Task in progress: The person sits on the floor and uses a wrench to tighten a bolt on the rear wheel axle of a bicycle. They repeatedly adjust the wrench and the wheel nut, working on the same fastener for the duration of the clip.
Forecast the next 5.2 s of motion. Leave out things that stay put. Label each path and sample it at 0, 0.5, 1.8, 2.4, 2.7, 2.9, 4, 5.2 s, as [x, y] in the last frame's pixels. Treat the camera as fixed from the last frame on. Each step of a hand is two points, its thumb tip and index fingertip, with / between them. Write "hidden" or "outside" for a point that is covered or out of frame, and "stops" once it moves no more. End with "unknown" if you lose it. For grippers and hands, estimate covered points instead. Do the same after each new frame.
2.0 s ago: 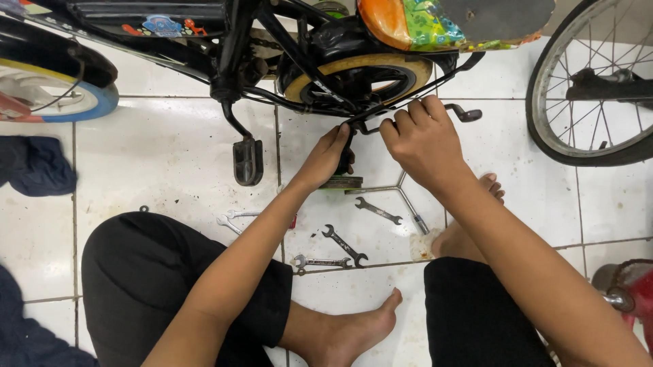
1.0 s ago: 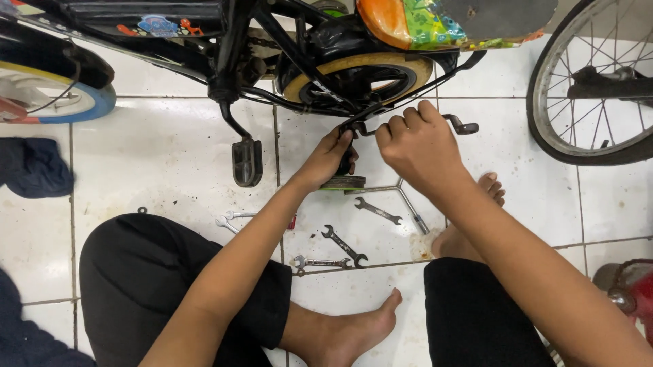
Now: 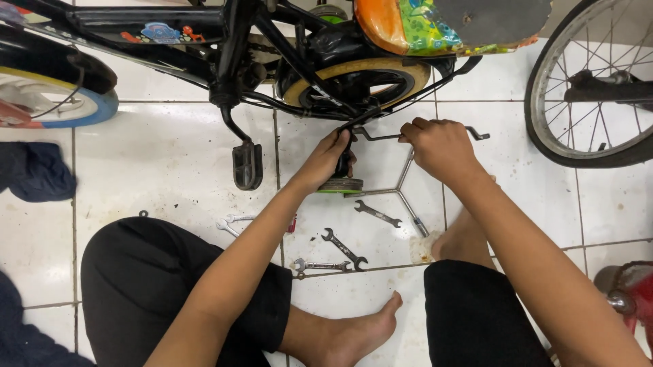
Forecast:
long offset ring wrench: [424, 134] [407, 155] [430, 150] [412, 151] [411, 145] [411, 149] [424, 127] [375, 141]
left hand: [346, 127]/[350, 132] [346, 126]/[355, 135] [345, 128]/[352, 139] [345, 131]/[345, 137] [345, 131]/[352, 138] [346, 130]/[353, 137] [352, 125]/[349, 136] [346, 127]/[354, 146]
right hand: [407, 137]/[407, 138] [392, 152]/[385, 154] [404, 157]/[411, 151] [391, 152]/[398, 162] [381, 150]/[393, 152] [384, 146]/[395, 153] [393, 130]/[397, 136] [358, 134]/[361, 138]

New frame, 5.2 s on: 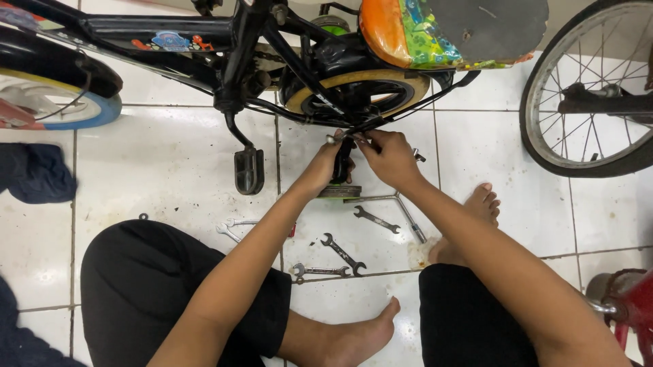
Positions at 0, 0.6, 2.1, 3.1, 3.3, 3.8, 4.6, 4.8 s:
long offset ring wrench: [375, 148] [371, 149] [371, 150] [377, 189] [380, 193] stops
green training wheel with black bracket: [341, 182] [340, 182] [343, 182] [344, 182] [345, 184] [350, 181] [357, 184] [355, 184]
left hand: [347, 133]/[355, 152] [348, 134]/[359, 153] [343, 136]/[358, 154] [346, 133]/[361, 145] [356, 152]/[357, 153] [359, 151]/[366, 152] [362, 157]/[370, 160] [360, 157]/[368, 159]
right hand: [359, 140]/[361, 144] [359, 139]/[363, 137] [355, 141]/[366, 138] [375, 176]/[381, 169] [385, 130]/[389, 109] [373, 117]/[393, 96] [371, 129]/[394, 104] [372, 130]/[394, 104]

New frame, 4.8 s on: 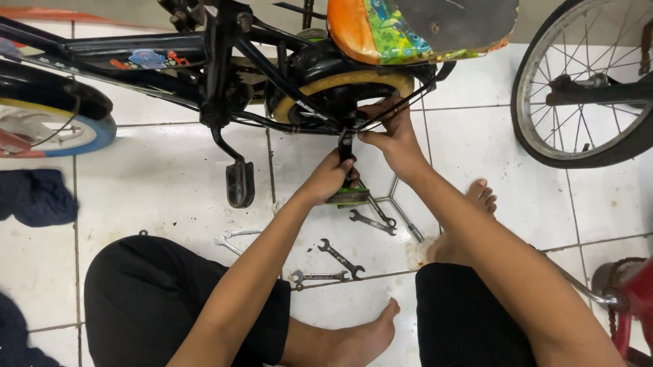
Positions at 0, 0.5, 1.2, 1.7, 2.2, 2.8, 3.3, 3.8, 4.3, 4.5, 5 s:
black child's bicycle: [255, 73] [256, 78] [256, 72] [257, 73] [257, 73] [256, 73] [260, 88] [256, 74] stops
green training wheel with black bracket: [348, 188] [334, 190] [346, 185] [346, 186] [345, 188] [344, 187] [336, 193] [343, 188] stops
left hand: [351, 160]/[359, 162] [344, 160]/[349, 164] [351, 158]/[357, 162] [354, 152]/[353, 147] [345, 145]/[353, 137] [360, 161]/[361, 152] [341, 161]/[349, 167] [344, 157]/[355, 163] stops
right hand: [359, 133]/[379, 106] [350, 135]/[383, 107] [348, 131]/[383, 106] [343, 140]/[378, 106] [346, 146]/[366, 116] [349, 144]/[371, 115] [358, 140]/[368, 123] [348, 135]/[362, 117] [347, 135]/[364, 116] [345, 142]/[362, 116] [398, 128]/[402, 103]

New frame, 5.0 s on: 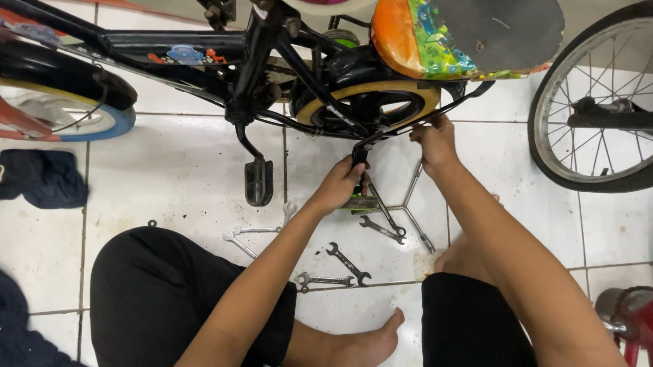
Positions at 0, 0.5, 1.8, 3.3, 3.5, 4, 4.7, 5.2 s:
long offset ring wrench: [380, 201] [380, 201] [380, 201] [401, 197] [386, 210] stops
black child's bicycle: [282, 74] [282, 77] [280, 85] [277, 81] [278, 81] [280, 87] stops
green training wheel with black bracket: [359, 195] [359, 195] [350, 197] [352, 197] [353, 197] [346, 198] [341, 200] [348, 199]
left hand: [359, 164]/[370, 170] [360, 164]/[370, 170] [354, 168]/[361, 175] [356, 167]/[364, 173] [360, 166]/[367, 173] [371, 164]/[364, 169] [348, 167]/[356, 174] [356, 167]/[353, 162]
right hand: [414, 138]/[420, 114] [389, 158]/[390, 149] [402, 125]/[416, 109] [368, 199]/[369, 190] [353, 224]/[357, 202] [351, 215]/[353, 203] [376, 197]/[379, 198] [350, 182]/[357, 177]

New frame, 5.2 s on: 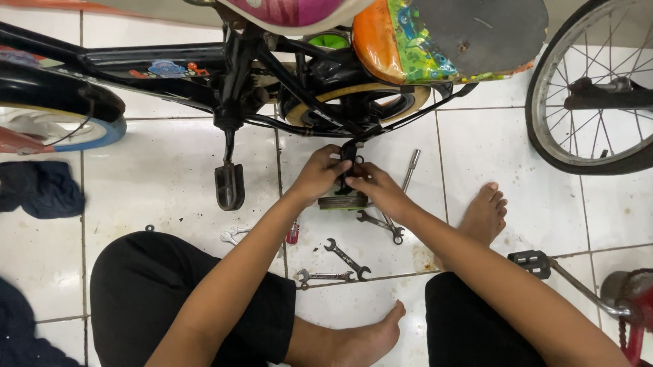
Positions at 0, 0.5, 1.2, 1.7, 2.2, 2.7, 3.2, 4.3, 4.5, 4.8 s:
long offset ring wrench: [379, 200] [378, 200] [389, 215] stops
black child's bicycle: [269, 85] [268, 85] [269, 80] [268, 84] [269, 81] [263, 66] [267, 74] stops
green training wheel with black bracket: [344, 193] [343, 193] [344, 191] [337, 191] [339, 191] [358, 184] stops
left hand: [350, 159]/[347, 154] [347, 159]/[348, 153] [347, 159]/[347, 151] [352, 142]/[339, 139] [329, 116]/[333, 126] [328, 107]/[342, 117] [325, 111]/[341, 121] [323, 109]/[328, 120] stops
right hand: [344, 176]/[352, 169] [366, 184]/[372, 169] [343, 180]/[344, 167] [327, 172]/[336, 158] [330, 172]/[328, 169] [345, 171]/[344, 160] [349, 170]/[349, 161] [345, 170]/[341, 163] stops

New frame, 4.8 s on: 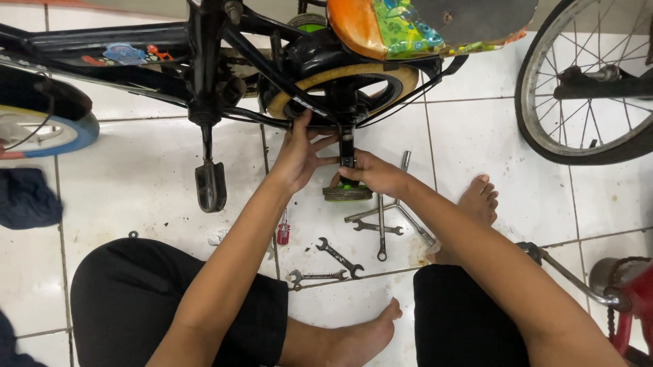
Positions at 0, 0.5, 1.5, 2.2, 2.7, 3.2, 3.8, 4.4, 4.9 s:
black child's bicycle: [247, 71] [247, 72] [245, 69] [242, 67] [245, 69] [239, 61] [244, 68] [245, 66] [234, 46]
green training wheel with black bracket: [347, 185] [346, 185] [345, 186] [345, 186] [342, 185] [341, 183] [342, 185] [347, 187] [329, 185]
left hand: [307, 106]/[314, 118] [310, 107]/[323, 117] [313, 107]/[331, 117] [312, 106]/[321, 118] [312, 106]/[327, 116] [304, 98]/[309, 113] [310, 104]/[322, 109] [312, 106]/[325, 111] [311, 99]/[328, 103]
right hand: [336, 173]/[330, 166] [354, 170]/[354, 159] [346, 141]/[351, 151] [344, 142]/[354, 154] [336, 157]/[339, 177] [331, 156]/[326, 172] [333, 158]/[327, 175] [340, 163]/[335, 167] [327, 154]/[321, 165]

